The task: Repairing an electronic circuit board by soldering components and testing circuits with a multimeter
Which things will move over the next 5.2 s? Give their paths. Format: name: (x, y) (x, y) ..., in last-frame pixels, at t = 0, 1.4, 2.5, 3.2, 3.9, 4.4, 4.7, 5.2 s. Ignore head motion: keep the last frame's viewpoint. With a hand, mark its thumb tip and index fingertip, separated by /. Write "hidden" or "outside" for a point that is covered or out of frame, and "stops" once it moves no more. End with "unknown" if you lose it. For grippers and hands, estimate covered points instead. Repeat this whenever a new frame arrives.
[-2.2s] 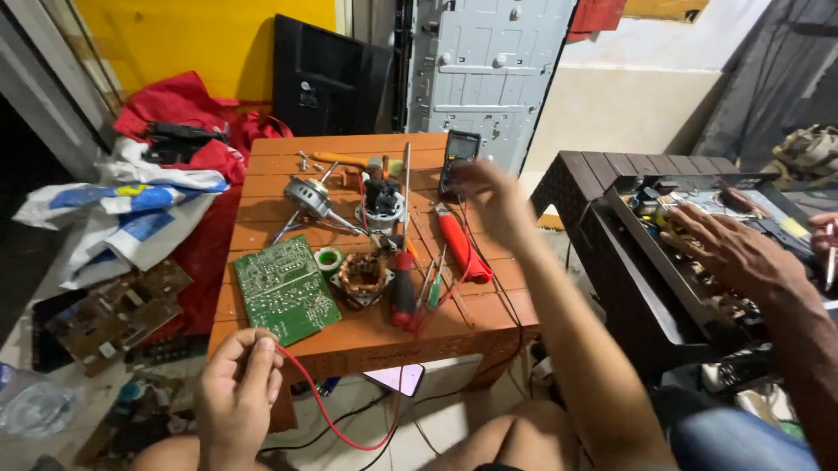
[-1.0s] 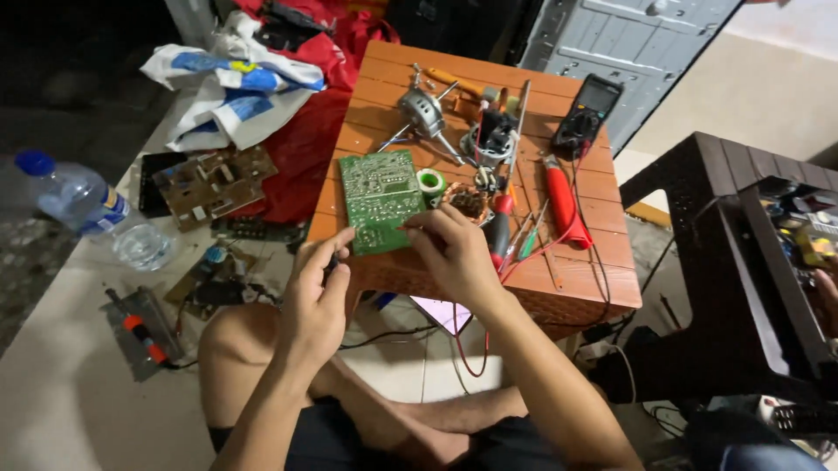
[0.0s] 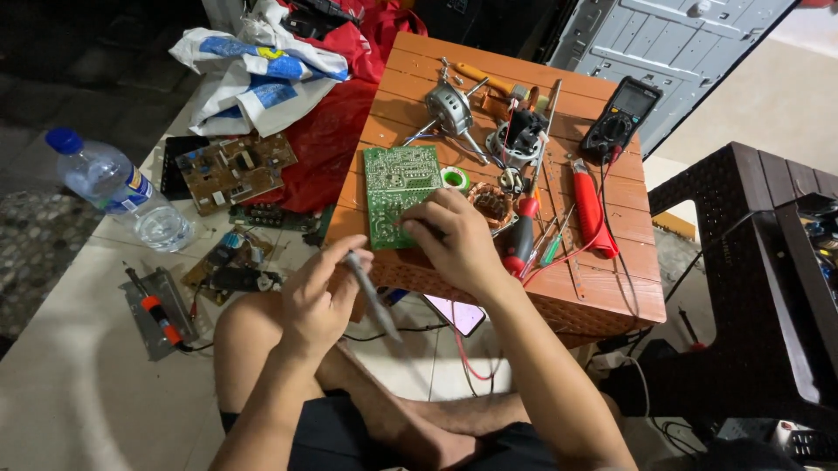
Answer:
gray multimeter probe with black lead: (371, 296) (320, 272) (334, 264) (323, 260) stops
left hand: (366, 259)/(365, 235) (365, 249)/(358, 243) (376, 245)/(371, 239) (368, 250)/(362, 232) stops

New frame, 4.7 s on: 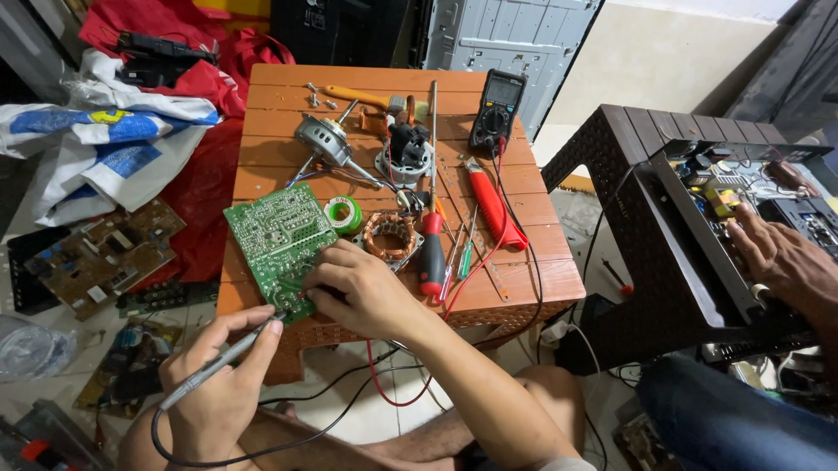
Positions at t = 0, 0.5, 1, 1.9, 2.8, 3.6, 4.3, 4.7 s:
gray multimeter probe with black lead: (220, 360) (220, 360) (220, 359) (234, 350) (223, 351) (222, 353) (318, 392) (696, 44)
multimeter probe with red lead: (330, 292) (330, 292) (330, 292) (336, 290) (333, 291) (338, 293) (381, 337) (717, 101)
left hand: (276, 331)/(264, 314) (275, 330)/(264, 314) (276, 330)/(263, 315) (277, 316)/(267, 315) (272, 319)/(263, 309) (276, 321)/(266, 313) (391, 373)/(366, 339) (362, 400)/(352, 371)
right hand: (317, 294)/(311, 286) (319, 295)/(310, 287) (317, 293)/(311, 285) (310, 295)/(308, 291) (321, 297)/(315, 291) (325, 300)/(319, 292) (399, 333)/(389, 325) (761, 73)/(746, 71)

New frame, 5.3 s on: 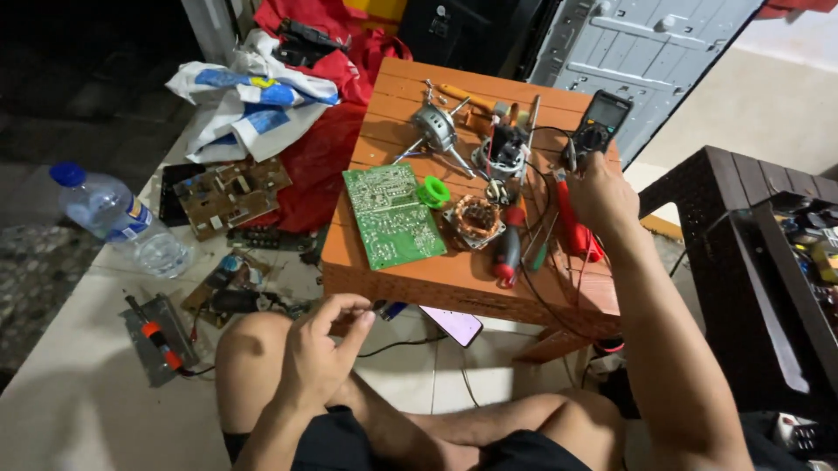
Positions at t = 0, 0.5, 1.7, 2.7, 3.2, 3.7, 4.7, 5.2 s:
gray multimeter probe with black lead: (571, 156) (551, 172) stops
green solder spool: (433, 194) (433, 194) (433, 194) (433, 194) (439, 190) (439, 260) (422, 311) (423, 334)
orange and black soldering iron: (156, 336) (156, 336) (207, 258) (494, 307) (507, 339) (528, 277) (464, 271) (462, 283)
left hand: (368, 322)/(364, 307) (294, 323)/(295, 317) (219, 279)/(204, 274) (433, 314)/(440, 300) (445, 199)/(444, 171) (435, 283)/(444, 249) (415, 341)/(422, 299) (405, 355)/(426, 330)
right hand: (573, 176)/(587, 170) (445, 331)/(434, 304) (420, 399)/(413, 390) (458, 357)/(483, 330) (493, 384)/(512, 357) (501, 316)/(520, 290) (452, 309)/(457, 291) (445, 330)/(457, 301)

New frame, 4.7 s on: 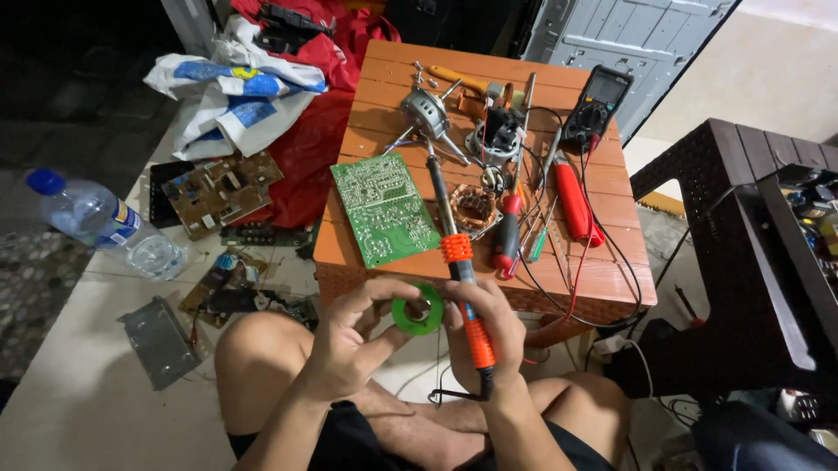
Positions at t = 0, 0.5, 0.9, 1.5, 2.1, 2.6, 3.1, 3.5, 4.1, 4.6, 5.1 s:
green solder spool: (416, 309) (419, 332) (416, 338) (375, 204) (420, 171) stops
orange and black soldering iron: (460, 264) (458, 276) (453, 284) (519, 290) (558, 309) (526, 308) (516, 307) (493, 322) (483, 299) (461, 328) (453, 326)
short piece of solder wire: hidden hidden hidden hidden hidden (335, 215) (347, 266) (456, 345) hidden hidden (370, 262)
left hand: (411, 340)/(416, 297) (402, 355)/(421, 329) (405, 367)/(418, 318) (378, 200)/(379, 170) (324, 196)/(319, 180) (325, 213)/(322, 211) (331, 244)/(326, 233) (451, 356)/(449, 346) (362, 279)/(361, 274) (348, 256)/(349, 257) (353, 257)/(353, 256)
right hand: (448, 305)/(452, 287) (442, 327)/(453, 297) (441, 321)/(445, 304) (488, 325)/(515, 314) (528, 343)/(550, 332) (502, 346)/(519, 330) (488, 349)/(508, 330) (463, 353)/(485, 347) (479, 349)/(477, 322) (479, 358)/(479, 327) (471, 351)/(470, 322)

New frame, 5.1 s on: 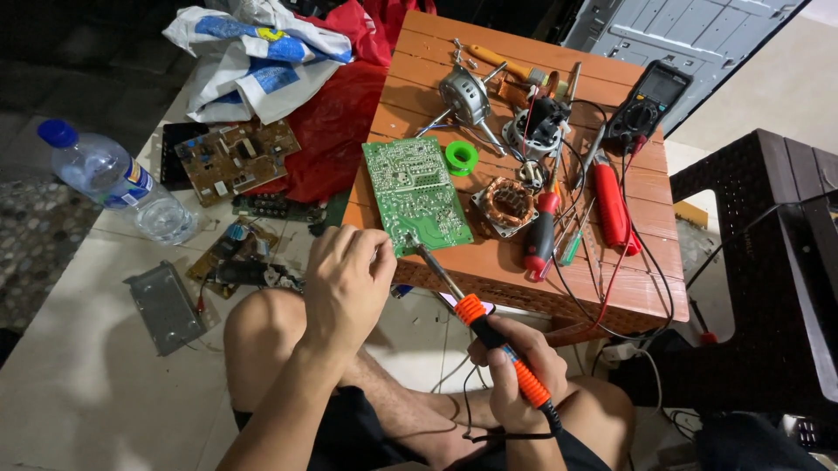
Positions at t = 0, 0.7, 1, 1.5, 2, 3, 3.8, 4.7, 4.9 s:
left hand: (381, 242)/(383, 241) (380, 245)/(381, 243) (381, 241)/(380, 238) (384, 241)/(386, 228) (382, 237)/(385, 224) (379, 241)/(384, 226) (378, 242)/(383, 232) stops
right hand: (497, 352)/(497, 321) (492, 352)/(494, 321) (490, 353)/(492, 321) (487, 351)/(491, 320) (491, 351)/(491, 319) (486, 352)/(489, 319) (485, 355)/(489, 322) (483, 363)/(479, 326) (478, 362)/(476, 326)

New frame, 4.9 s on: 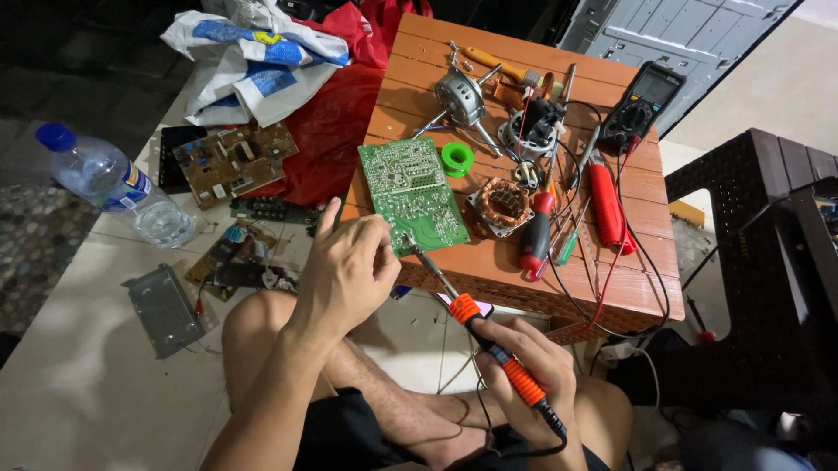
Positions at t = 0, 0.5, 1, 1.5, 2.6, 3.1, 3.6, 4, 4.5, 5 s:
right hand: (477, 359)/(475, 323) (476, 364)/(471, 324) (472, 363)/(468, 326) (480, 363)/(483, 323) (482, 366)/(483, 328) (485, 369)/(483, 328) (494, 359)/(495, 326) stops

